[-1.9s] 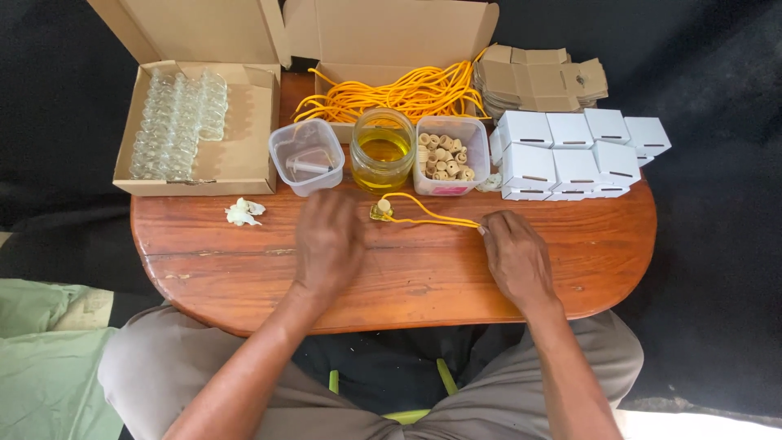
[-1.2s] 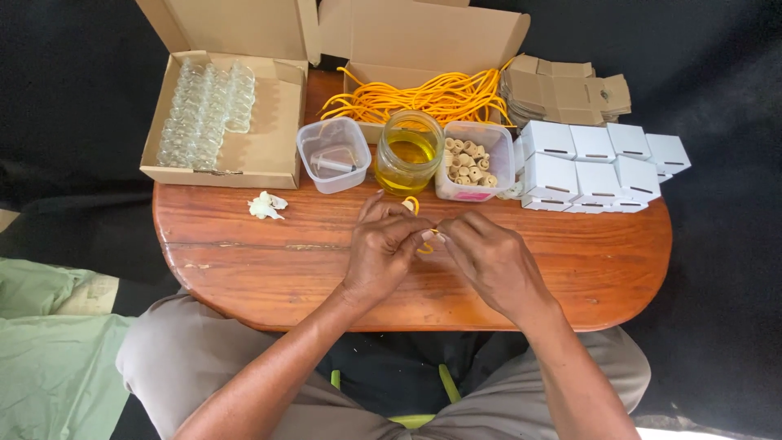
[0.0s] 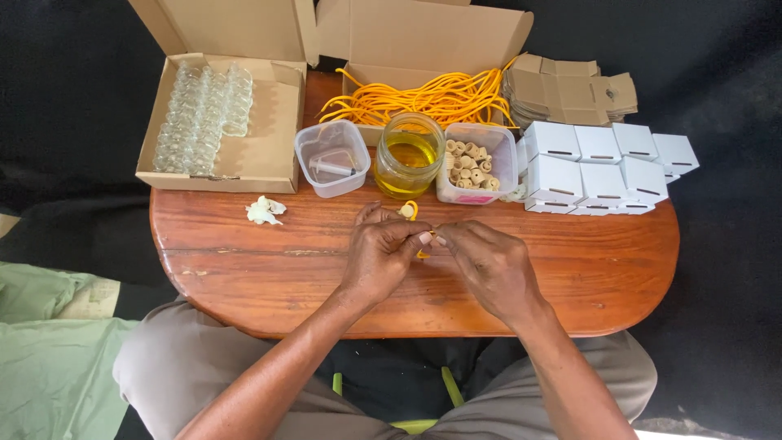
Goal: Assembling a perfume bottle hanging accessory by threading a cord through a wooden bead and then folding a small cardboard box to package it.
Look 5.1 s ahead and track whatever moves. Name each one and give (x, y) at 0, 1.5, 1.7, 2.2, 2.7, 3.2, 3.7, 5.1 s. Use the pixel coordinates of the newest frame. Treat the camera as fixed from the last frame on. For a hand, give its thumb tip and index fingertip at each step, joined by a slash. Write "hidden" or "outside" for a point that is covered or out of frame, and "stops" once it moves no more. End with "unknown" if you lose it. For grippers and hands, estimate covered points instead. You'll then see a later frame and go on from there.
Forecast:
small perfume bottle with orange cord: (407, 213) (408, 210) (408, 210) (407, 210) (404, 209) (405, 208) (404, 208) (410, 232)
small wooden bead: hidden hidden hidden hidden (447, 211) (436, 212) (432, 214) (420, 216)
left hand: (432, 234)/(433, 230) (420, 227)/(423, 224) (419, 226)/(423, 223) (419, 227)/(420, 220) (421, 225)/(422, 216) (417, 223)/(418, 213) (417, 221)/(417, 213) (423, 221)/(420, 202)
right hand: (446, 236)/(431, 237) (488, 160)/(484, 165) (489, 159)/(488, 165) (474, 174)/(462, 166) (448, 216)/(448, 203) (434, 215)/(434, 203) (432, 218)/(432, 207) (423, 211)/(427, 210)

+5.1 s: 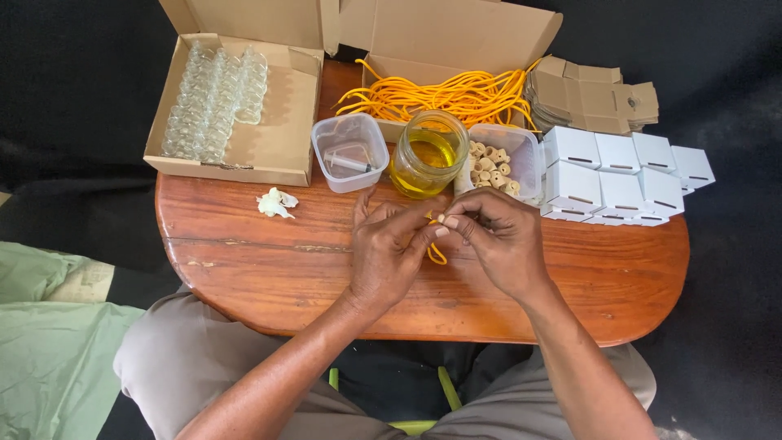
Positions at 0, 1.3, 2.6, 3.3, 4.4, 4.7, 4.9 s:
small perfume bottle with orange cord: (430, 235) (421, 212) (449, 246) (434, 246) (434, 248) (435, 253) (425, 246)
small wooden bead: (441, 219) (431, 210) (452, 239) (444, 242) (447, 234) (448, 240) (449, 242)
left hand: (445, 224)/(443, 204) (424, 211)/(427, 203) (447, 240)/(450, 225) (426, 220)/(437, 216) (439, 221)/(448, 227) (443, 224)/(451, 231) (460, 244)/(451, 231)
right hand: (445, 213)/(449, 213) (569, 170)/(558, 181) (447, 259)/(442, 230) (451, 254)/(445, 237) (495, 222)/(490, 222) (496, 234)/(497, 240) (501, 233)/(496, 236)

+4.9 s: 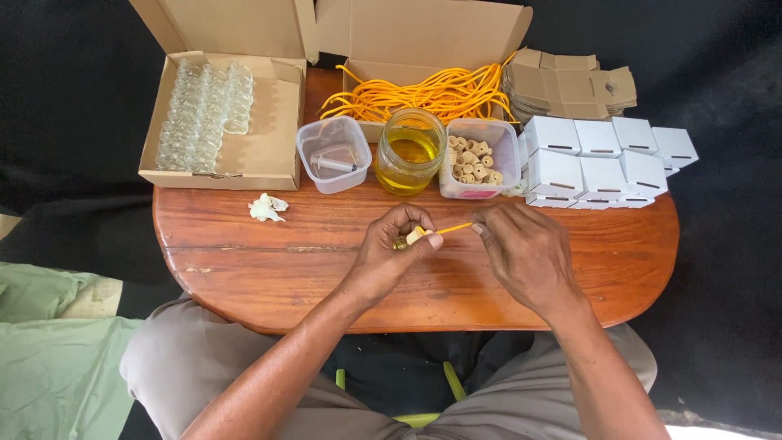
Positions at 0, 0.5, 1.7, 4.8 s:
small perfume bottle with orange cord: (408, 240) (418, 246) (416, 257) (505, 203)
small wooden bead: (431, 235) (434, 242) (445, 246) (522, 199)
left hand: (441, 236)/(433, 224) (444, 251)/(433, 237) (439, 242)/(431, 216) (410, 211)/(410, 213)
right hand: (479, 223)/(475, 225) (432, 250)/(435, 239) (435, 262)/(434, 239) (656, 113)/(651, 109)

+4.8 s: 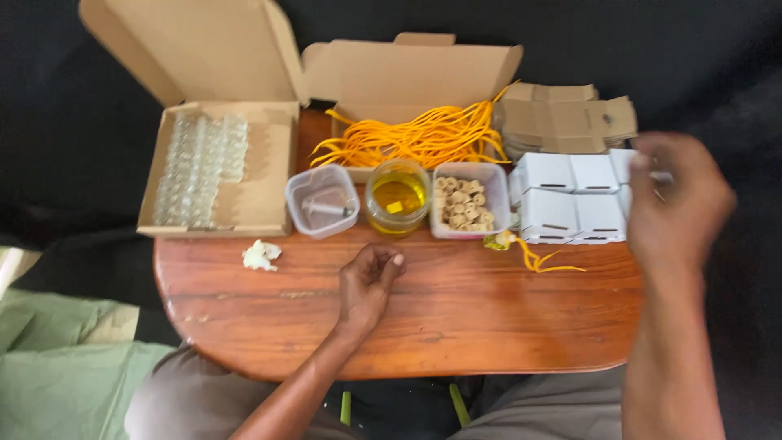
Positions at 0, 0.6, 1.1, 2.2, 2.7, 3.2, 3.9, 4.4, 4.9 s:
foldable brown and white cardboard box blank: (568, 115) (559, 115) (560, 115) (434, 349) (423, 336) (426, 334) (426, 363) (447, 319) (443, 331)
left hand: (398, 256)/(398, 257) (402, 258)/(399, 276) (403, 256)/(401, 273) (397, 340)/(400, 309) (409, 340)/(403, 294) (413, 332)/(405, 291) (375, 359)/(371, 311) (430, 341)/(424, 298) (436, 394)/(426, 325)
right hand: (647, 156)/(642, 151) (596, 125)/(626, 116) (620, 119)/(626, 119) (419, 270)/(411, 262) (408, 343)/(406, 289) (416, 337)/(435, 279) (451, 394)/(436, 369) (473, 344)/(495, 305) (450, 397)/(470, 327)

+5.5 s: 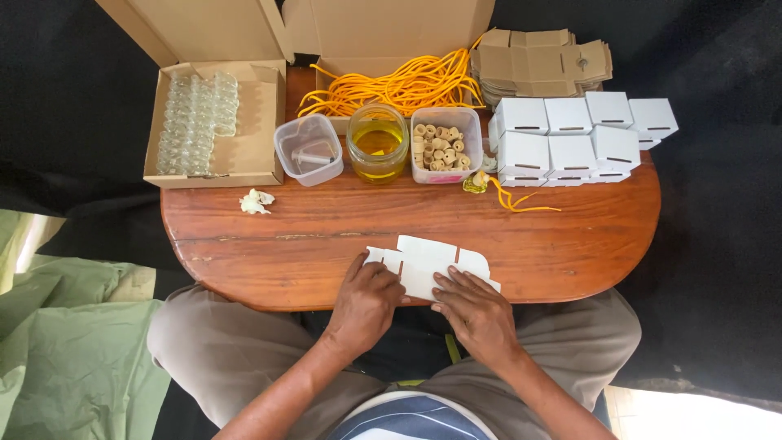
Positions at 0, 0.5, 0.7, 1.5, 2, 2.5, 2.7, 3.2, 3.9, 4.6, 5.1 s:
foldable brown and white cardboard box blank: (429, 269) (430, 251) (430, 250) (426, 244) (426, 280) (421, 261) (421, 258) (422, 262) (418, 243) (412, 242) (415, 250)
left hand: (399, 290)/(394, 298) (407, 286)/(409, 273) (407, 282)/(409, 276) (410, 283)/(411, 250) (393, 310)/(397, 296) (378, 242)/(371, 209) (384, 237)/(377, 204) (385, 232)/(379, 203) (377, 230)/(376, 206) (382, 233)/(378, 209) (385, 243)/(389, 216)
right hand: (436, 304)/(432, 291) (423, 311)/(426, 221) (427, 298)/(423, 215) (431, 305)/(435, 232) (464, 305)/(456, 281) (469, 253)/(469, 239) (450, 268)/(453, 235) (446, 306)/(454, 264) (440, 234)/(443, 220) (443, 237)/(450, 197) (445, 236)/(445, 212)

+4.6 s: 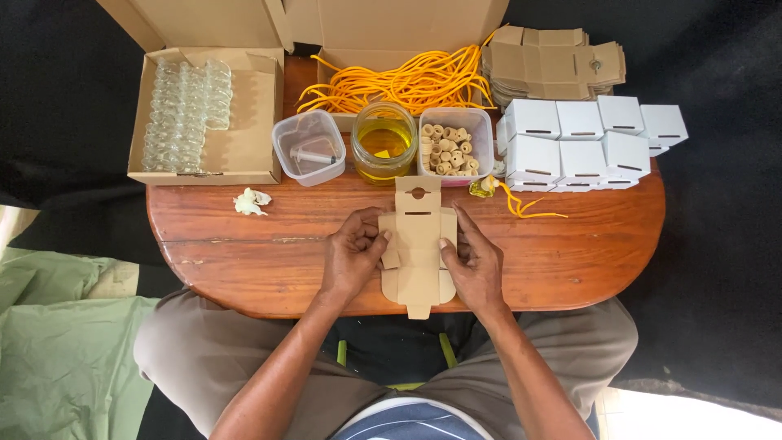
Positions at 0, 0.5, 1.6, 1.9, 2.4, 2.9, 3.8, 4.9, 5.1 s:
foldable brown and white cardboard box blank: (418, 248) (421, 257) (410, 278) (409, 278) (408, 282) (406, 287) (412, 288) (416, 270) (418, 260)
left hand: (387, 238)/(383, 213) (390, 249)/(395, 220) (390, 240)/(393, 226) (393, 243)/(400, 228) (393, 239)/(401, 220) (402, 239)/(401, 231) (401, 243)/(404, 234) (412, 259)/(417, 239) (409, 252)/(412, 225)
right hand: (451, 243)/(459, 203) (452, 242)/(453, 218) (440, 240)/(431, 218) (441, 239)/(432, 218) (434, 244)/(427, 229) (440, 244)/(437, 212) (435, 243)/(431, 224) (407, 287)/(409, 215) (406, 280)/(417, 216)

